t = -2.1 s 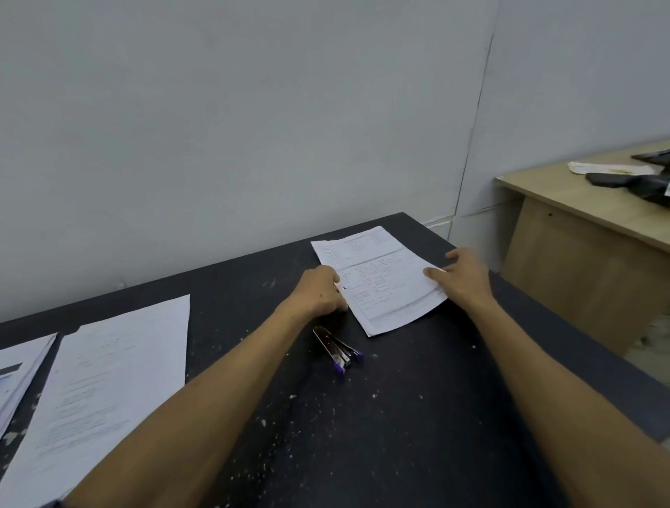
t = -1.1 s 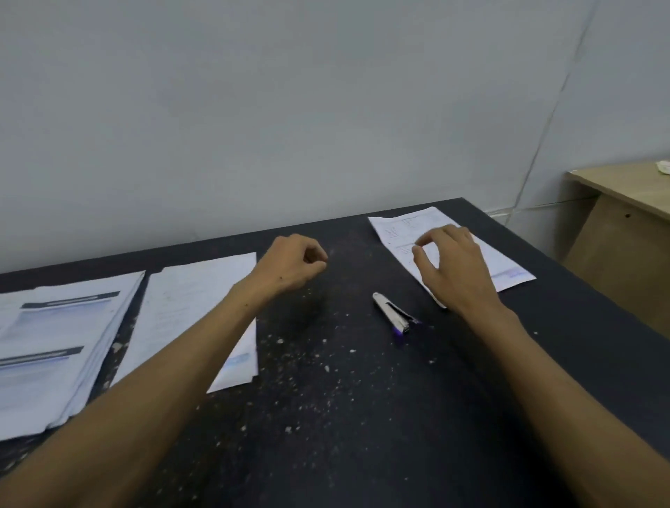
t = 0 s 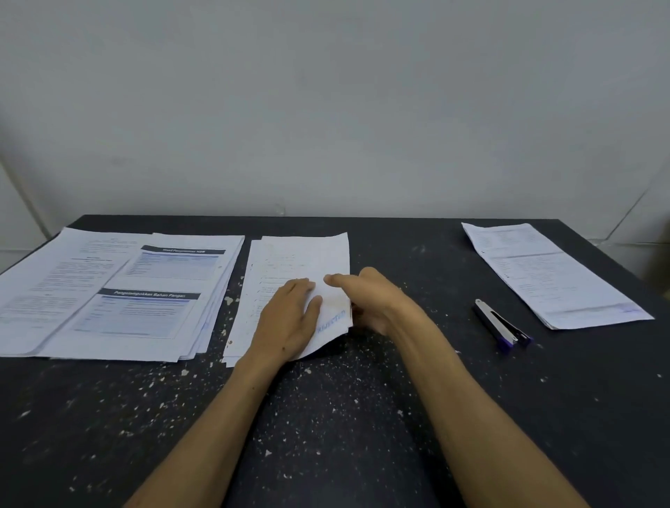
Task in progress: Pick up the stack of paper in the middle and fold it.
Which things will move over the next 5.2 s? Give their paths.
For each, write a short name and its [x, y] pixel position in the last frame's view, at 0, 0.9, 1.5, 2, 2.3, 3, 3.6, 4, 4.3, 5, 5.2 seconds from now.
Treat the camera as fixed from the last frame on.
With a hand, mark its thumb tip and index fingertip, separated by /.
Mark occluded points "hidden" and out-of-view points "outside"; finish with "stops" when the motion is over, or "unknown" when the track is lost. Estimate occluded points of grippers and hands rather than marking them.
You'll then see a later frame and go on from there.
paper stack stamped REJECTED: [293, 293] [366, 209] [386, 225] [387, 229] [388, 229] [394, 233] [393, 234] [394, 232] stops
left hand: [316, 295]/[311, 281] [310, 214]/[299, 203] [336, 200]/[312, 191] [333, 160]/[321, 168] [330, 133]/[324, 164] [326, 106]/[340, 153] [321, 128]/[332, 154] [318, 123]/[335, 149] [314, 123]/[332, 148] [327, 128]/[338, 146] [334, 132]/[335, 149]
right hand: [327, 280]/[335, 286] [403, 254]/[404, 214] [429, 218]/[431, 192] [438, 202]/[438, 188] [445, 190]/[456, 177] [459, 160]/[457, 125] [463, 161]/[456, 131] [485, 142]/[473, 152] [485, 140]/[474, 149] [467, 157]/[462, 155] [465, 159]/[465, 157]

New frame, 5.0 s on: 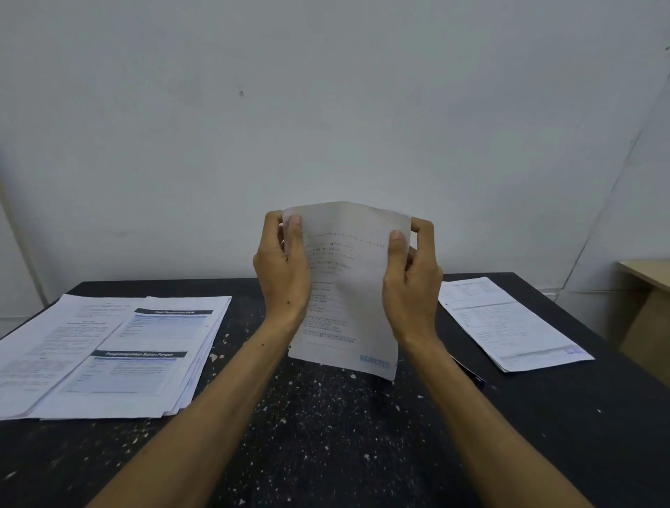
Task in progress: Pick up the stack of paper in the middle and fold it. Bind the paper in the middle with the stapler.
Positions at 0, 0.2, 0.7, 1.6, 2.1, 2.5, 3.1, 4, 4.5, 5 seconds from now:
paper stack stamped REJECTED: [345, 290] [348, 291] [354, 285] [303, 434] [314, 453] [316, 452] [315, 452] [315, 457] stops
small silver and purple stapler: [468, 372] [468, 372] [468, 372] [468, 372] [468, 372] [468, 372] [420, 346] [390, 336] [386, 341] [386, 346]
left hand: [294, 214]/[303, 226] [299, 217]/[302, 228] [288, 162]/[300, 184] [355, 322]/[352, 341] [373, 359]/[370, 367] [377, 363]/[373, 372] [377, 367]/[376, 373] [378, 368]/[377, 371] [380, 370]/[388, 366] [381, 374]/[385, 369]
right hand: [397, 233]/[395, 231] [396, 235]/[396, 233] [406, 216]/[405, 214] [365, 346]/[367, 351] [387, 363]/[385, 369] [419, 350]/[422, 346] [423, 327]/[417, 349] [407, 328]/[402, 348] [393, 321]/[397, 349] [389, 325]/[391, 349]

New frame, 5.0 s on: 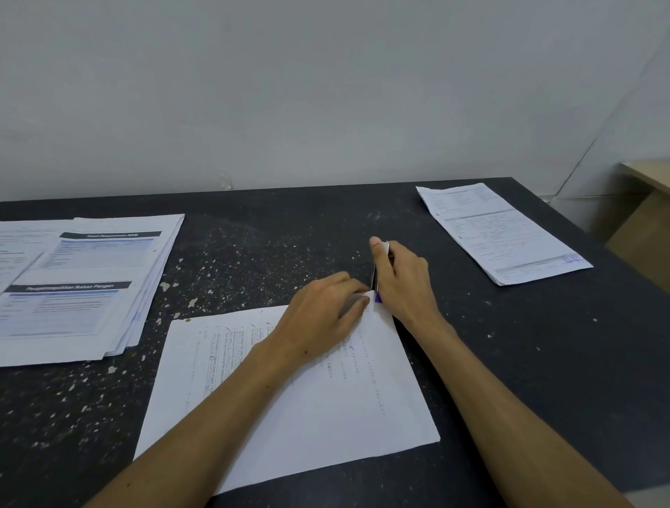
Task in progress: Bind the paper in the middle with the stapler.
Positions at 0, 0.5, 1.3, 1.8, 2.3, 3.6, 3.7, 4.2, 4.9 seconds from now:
small silver and purple stapler: [379, 273] [376, 274] [375, 272] [375, 273] [377, 271] [410, 270] [410, 272] [415, 290] [415, 290]
left hand: [364, 296]/[369, 290] [364, 296]/[369, 292] [364, 298]/[368, 292] [364, 299]/[368, 293] [366, 299]/[368, 295] [370, 316]/[374, 310] [369, 317]/[373, 310] [372, 309]/[380, 302] [370, 310]/[374, 305]
right hand: [374, 240]/[377, 268] [375, 239]/[382, 275] [372, 239]/[379, 274] [372, 240]/[375, 273] [372, 239]/[375, 272] [391, 263]/[413, 264] [394, 263]/[413, 266] [405, 256]/[410, 257] [384, 320]/[383, 312]

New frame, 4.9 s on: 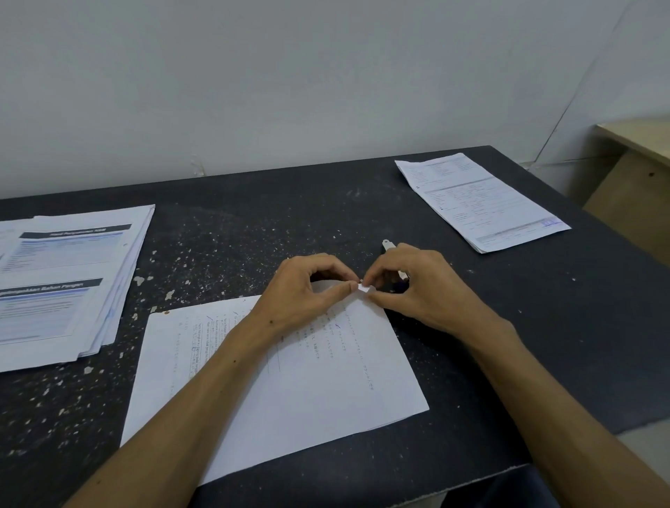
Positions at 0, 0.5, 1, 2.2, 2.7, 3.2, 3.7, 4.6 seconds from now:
small silver and purple stapler: [397, 262] [397, 262] [397, 262] [394, 268] [383, 277] [371, 279] stops
left hand: [353, 287]/[356, 282] [353, 285]/[356, 282] [354, 284]/[357, 281] [345, 268]/[348, 272] [345, 267]/[352, 273] [343, 263]/[354, 274] [342, 257]/[354, 268] [344, 257]/[353, 268]
right hand: [368, 296]/[365, 287] [368, 290]/[367, 284] [368, 289]/[370, 284] [378, 263]/[383, 271] [367, 274]/[377, 287] [363, 277]/[380, 285] [358, 271]/[373, 280] [355, 256]/[355, 282]

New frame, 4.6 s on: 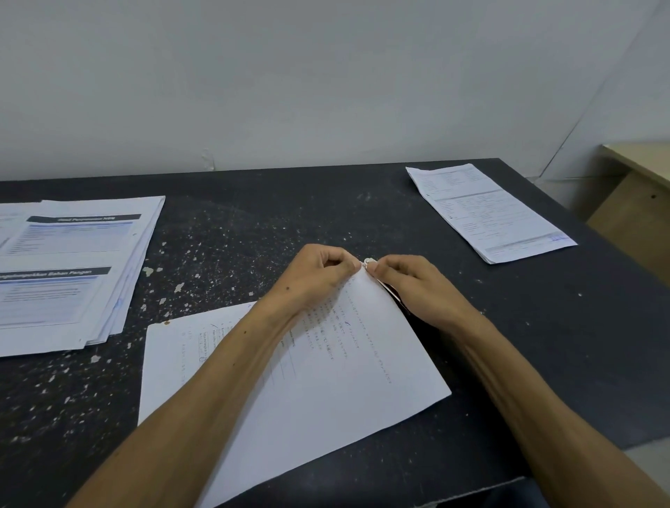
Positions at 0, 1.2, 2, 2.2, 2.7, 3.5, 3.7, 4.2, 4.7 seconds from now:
small silver and purple stapler: [384, 281] [386, 277] [409, 274] [408, 272] [422, 275] [449, 282] stops
left hand: [358, 259]/[366, 271] [356, 260]/[366, 270] [359, 262]/[368, 270] [359, 262]/[367, 270] [361, 265]/[373, 273] [358, 266]/[370, 270] [359, 267]/[371, 269] [366, 278]/[371, 273] [368, 276]/[366, 265]
right hand: [369, 259]/[367, 285] [366, 249]/[362, 280] [392, 274]/[399, 266] [391, 270]/[398, 255] [366, 270]/[365, 268] [371, 264]/[369, 264] [374, 274]/[369, 268] [375, 266]/[373, 261] [377, 268]/[371, 266]

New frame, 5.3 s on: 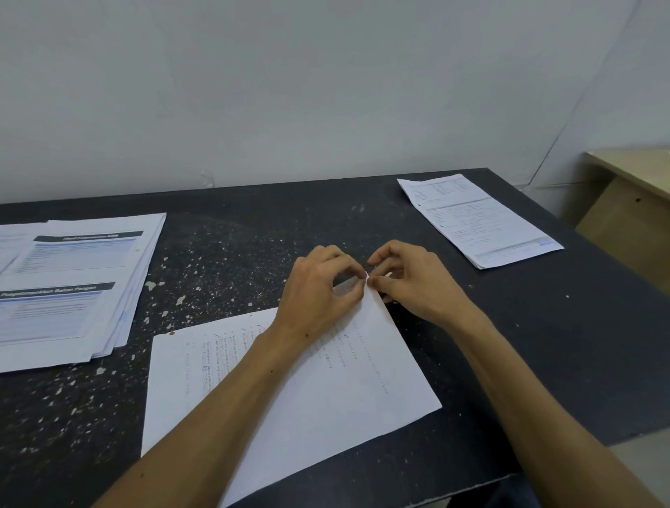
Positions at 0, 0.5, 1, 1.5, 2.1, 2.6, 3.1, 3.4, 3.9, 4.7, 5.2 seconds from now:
small silver and purple stapler: [438, 286] [438, 286] [438, 286] [438, 286] [438, 286] [438, 286] [438, 286] [438, 286] [438, 286] [404, 275] [392, 252]
left hand: [364, 280]/[362, 276] [356, 282]/[360, 281] [358, 277]/[361, 273] [359, 279]/[361, 277] [342, 263]/[345, 263] [350, 259]/[355, 262] [347, 262]/[351, 261] [345, 256]/[347, 258] [349, 283]/[353, 289] stops
right hand: [371, 280]/[372, 266] [370, 278]/[363, 282] [369, 277]/[362, 283] [368, 278]/[361, 281] [374, 279]/[367, 284] [370, 281]/[366, 285] [371, 282]/[367, 286] [369, 281]/[366, 284] [370, 277]/[366, 281] [394, 273]/[412, 276] [390, 223]/[407, 257]

